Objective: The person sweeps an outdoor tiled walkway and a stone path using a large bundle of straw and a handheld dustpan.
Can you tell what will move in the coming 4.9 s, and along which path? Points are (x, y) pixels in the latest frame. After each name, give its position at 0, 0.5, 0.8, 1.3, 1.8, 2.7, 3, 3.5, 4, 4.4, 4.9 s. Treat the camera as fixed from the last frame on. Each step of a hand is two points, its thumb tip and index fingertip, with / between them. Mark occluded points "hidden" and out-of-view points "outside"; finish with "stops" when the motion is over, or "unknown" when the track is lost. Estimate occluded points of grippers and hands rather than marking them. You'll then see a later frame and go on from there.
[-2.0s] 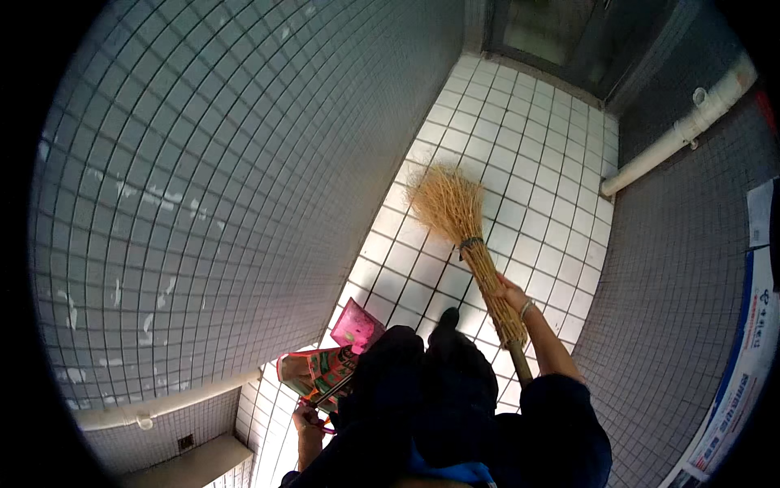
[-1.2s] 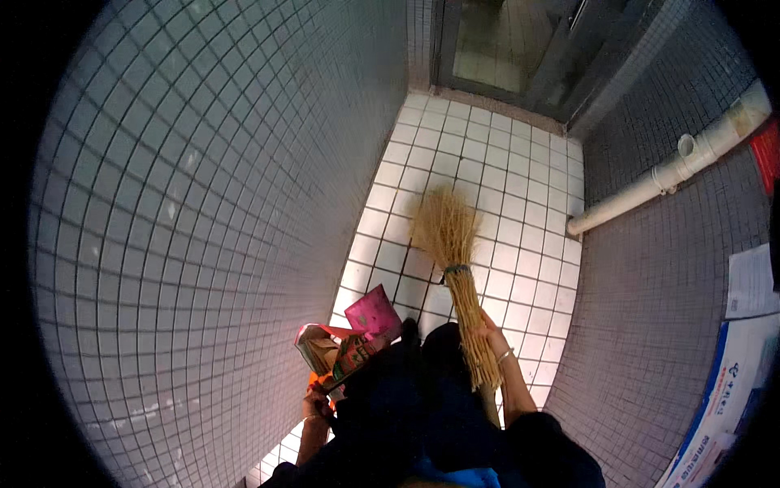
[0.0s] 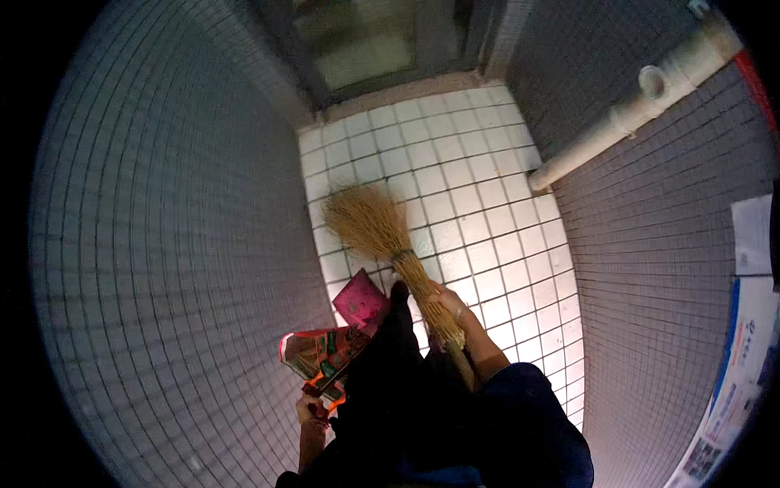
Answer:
straw broom: (401, 257) (466, 225) (443, 146) (481, 101) (474, 109) (497, 217) (545, 325) (540, 342) (500, 347) (559, 452) (570, 440)
pink long-handled dustpan: (362, 300) (353, 256) (353, 222) (381, 134) (419, 126) (453, 167) (479, 197) (486, 276) (445, 334) (494, 382) hidden
red and green patterned bag: (322, 356) (313, 299) (311, 251) (328, 165) (363, 119) (398, 143) (417, 186) (415, 274) (394, 330) (446, 389) hidden
left hand: (313, 398)/(311, 392) (294, 335)/(291, 333) (291, 286)/(284, 289) (304, 192)/(298, 196) (334, 116)/(327, 115) (351, 140)/(344, 141) (371, 174)/(362, 176) (368, 277)/(358, 282) (368, 343)/(373, 325) (416, 395)/(418, 399) unknown
right hand: (428, 299)/(424, 284) (476, 296)/(483, 277) (462, 207)/(462, 192) (497, 147)/(493, 140) (463, 133)/(466, 133) (473, 264)/(485, 256) (520, 355)/(527, 351) (495, 400)/(512, 383) (483, 387)/(475, 379) (534, 474)/(540, 466) (538, 472)/(546, 458)

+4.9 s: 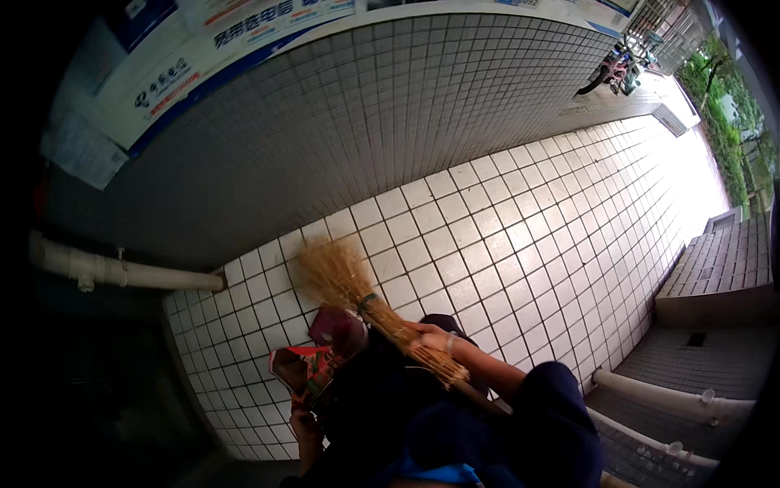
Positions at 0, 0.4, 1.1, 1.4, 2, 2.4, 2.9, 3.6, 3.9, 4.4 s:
straw broom: (367, 303) (505, 230) (534, 254) (546, 240) (632, 179) (639, 202) (665, 170) (653, 155) (670, 144) (671, 164)
pink long-handled dustpan: hidden hidden (518, 294) (537, 288) (592, 223) (602, 208) (630, 184) (639, 155) (646, 148) (660, 172)
red and green patterned bag: hidden hidden (503, 350) (535, 343) (597, 257) (602, 224) (634, 197) (645, 168) (657, 162) (673, 184)
right hand: (411, 346)/(401, 326) (529, 259)/(522, 253) (568, 282)/(551, 270) (572, 264)/(558, 255) (645, 210)/(639, 202) (658, 226)/(649, 219) (678, 196)/(672, 189) (665, 171)/(660, 168) (682, 164)/(677, 159) (684, 177)/(676, 175)

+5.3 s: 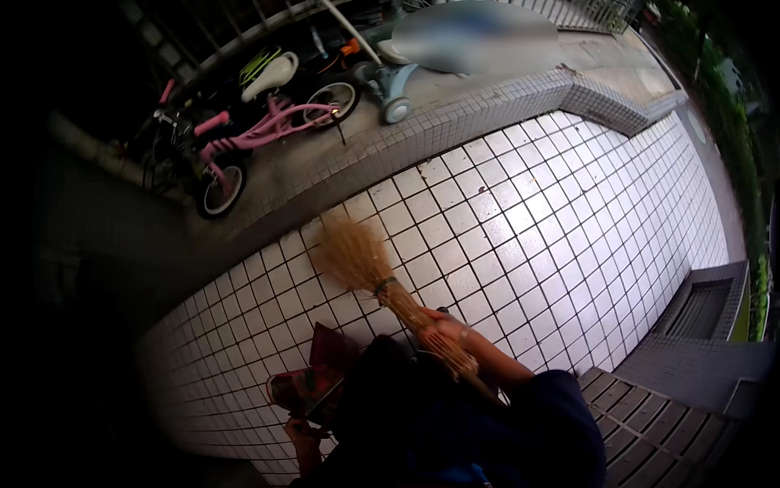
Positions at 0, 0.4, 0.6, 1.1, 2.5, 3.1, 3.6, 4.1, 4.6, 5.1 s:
straw broom: (384, 287) (502, 212) (532, 189) (539, 235) (626, 159) (666, 172) (651, 212) (683, 175) (659, 154) (690, 156)
pink long-handled dustpan: (334, 348) (372, 258) (389, 238) (455, 239) (573, 211) (611, 203) (654, 232) (657, 214) (657, 166) (660, 154)
red and green patterned bag: (306, 393) (337, 315) (351, 292) (421, 285) (582, 252) (616, 249) (662, 256) (664, 240) (661, 185) (665, 168)
left hand: (296, 416)/(302, 426) (318, 360)/(320, 362) (329, 335)/(333, 331) (414, 319)/(396, 307) (598, 284)/(590, 285) (620, 283)/(624, 291) (673, 276)/(674, 279) (676, 261)/(678, 266) (672, 203)/(666, 199) (676, 186)/(676, 187)
right hand: (425, 328)/(419, 304) (517, 247)/(514, 238) (543, 227)/(540, 217) (579, 277)/(565, 260) (641, 182)/(633, 178) (683, 208)/(675, 198) (667, 230)/(655, 228) (694, 199)/(688, 194) (676, 175)/(667, 170) (701, 176)/(695, 173)

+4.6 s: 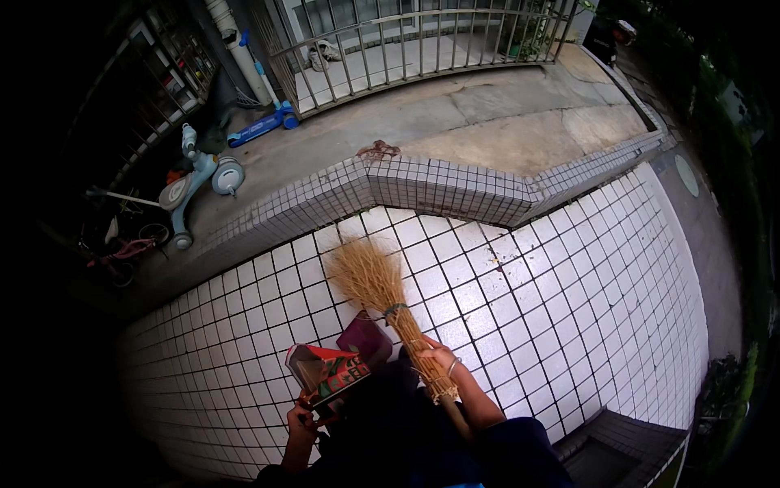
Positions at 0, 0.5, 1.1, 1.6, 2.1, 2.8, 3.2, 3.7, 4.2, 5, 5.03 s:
straw broom: (395, 311) (539, 295) (538, 328) (626, 295) (597, 360) (668, 284) (641, 276) (688, 224) (693, 267) (709, 252) (712, 251)
pink long-handled dustpan: (364, 337) (392, 313) (472, 342) (505, 376) (554, 383) (595, 334) (622, 302) (646, 275) (676, 299) (690, 323) (691, 320)
red and green patterned bag: (328, 375) (353, 349) (431, 391) (487, 428) (540, 428) (580, 376) (616, 329) (654, 315) (684, 336) (697, 351) (699, 349)
left hand: (306, 411)/(304, 400) (331, 392)/(328, 394) (407, 430)/(402, 427) (480, 465)/(471, 458) (536, 459)/(531, 452) (573, 414)/(572, 415) (619, 363)/(614, 357) (669, 343)/(662, 342) (692, 358)/(690, 359) (704, 368)/(706, 370) (706, 367)/(707, 368)
right hand: (424, 354)/(425, 336) (545, 345)/(545, 331) (560, 367)/(553, 351) (637, 335)/(635, 319) (625, 384)/(613, 372) (679, 321)/(673, 310) (654, 300)/(645, 291) (695, 245)/(690, 241) (706, 289)/(697, 281) (717, 268)/(713, 266) (719, 268)/(715, 266)

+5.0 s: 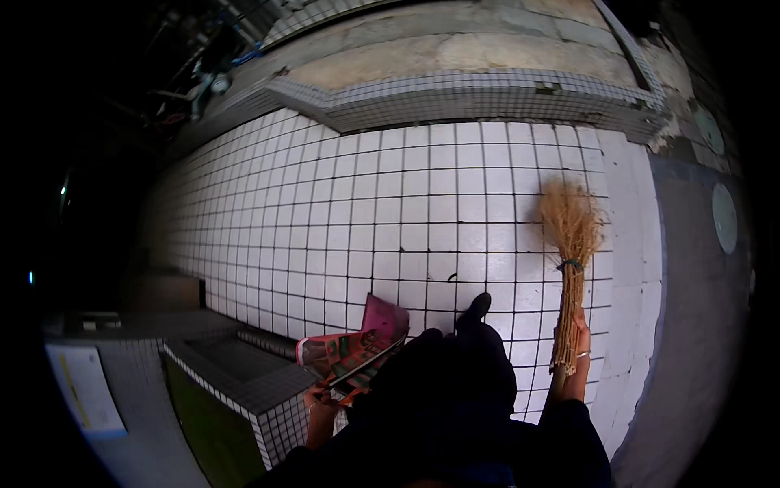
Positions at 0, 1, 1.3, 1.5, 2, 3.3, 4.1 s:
straw broom: (573, 266) (593, 339) (645, 300) (606, 274) (607, 234) (690, 183) (677, 196)
pink long-handled dustpan: (385, 318) (453, 385) (474, 362) (490, 340) (512, 262) (600, 219) (618, 273)
red and green patterned bag: (342, 361) (409, 421) (424, 407) (438, 385) (466, 306) (583, 259) (613, 329)
left hand: (319, 391)/(315, 394) (395, 449)/(387, 453) (409, 438)/(404, 443) (422, 415)/(421, 415) (442, 348)/(440, 347) (576, 304)/(569, 298) (613, 362)/(606, 357)
right hand: (574, 316)/(572, 307) (599, 380)/(599, 365) (638, 350)/(638, 334) (610, 335)/(610, 315) (619, 273)/(614, 261) (699, 216)/(695, 213) (692, 226)/(686, 219)

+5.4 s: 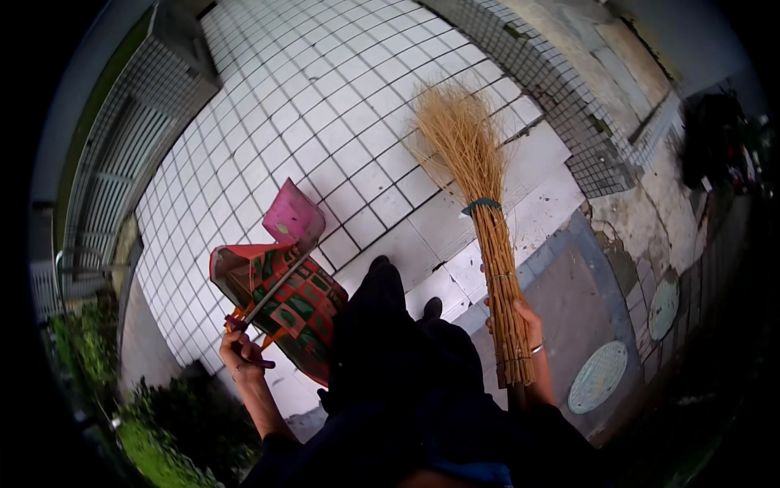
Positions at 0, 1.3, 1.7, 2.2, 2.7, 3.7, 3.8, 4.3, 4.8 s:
straw broom: (484, 206) (385, 400) (526, 350) (479, 368) (468, 299) (555, 275) (567, 261) (567, 223) (614, 264)
pink long-handled dustpan: (294, 216) (381, 429) (394, 433) (415, 401) (415, 376) (442, 353) (444, 350) (462, 338) (464, 335)
red and green patterned bag: (283, 301) (394, 459) (401, 457) (412, 436) (405, 414) (411, 389) (414, 386) (428, 373) (436, 373)
left hand: (236, 334)/(236, 334) (384, 477)/(382, 478) (395, 471)/(393, 471) (401, 457)/(400, 456) (396, 443)/(395, 441) (396, 420)/(399, 424) (398, 419)/(401, 423) (413, 400)/(414, 404) (420, 400)/(420, 403)
right hand: (516, 305)/(498, 287) (434, 417)/(423, 398) (540, 380)/(540, 365) (512, 406)/(508, 379) (496, 335)/(490, 315) (562, 321)/(561, 302) (572, 305)/(571, 290) (575, 274)/(571, 259) (611, 318)/(610, 301)

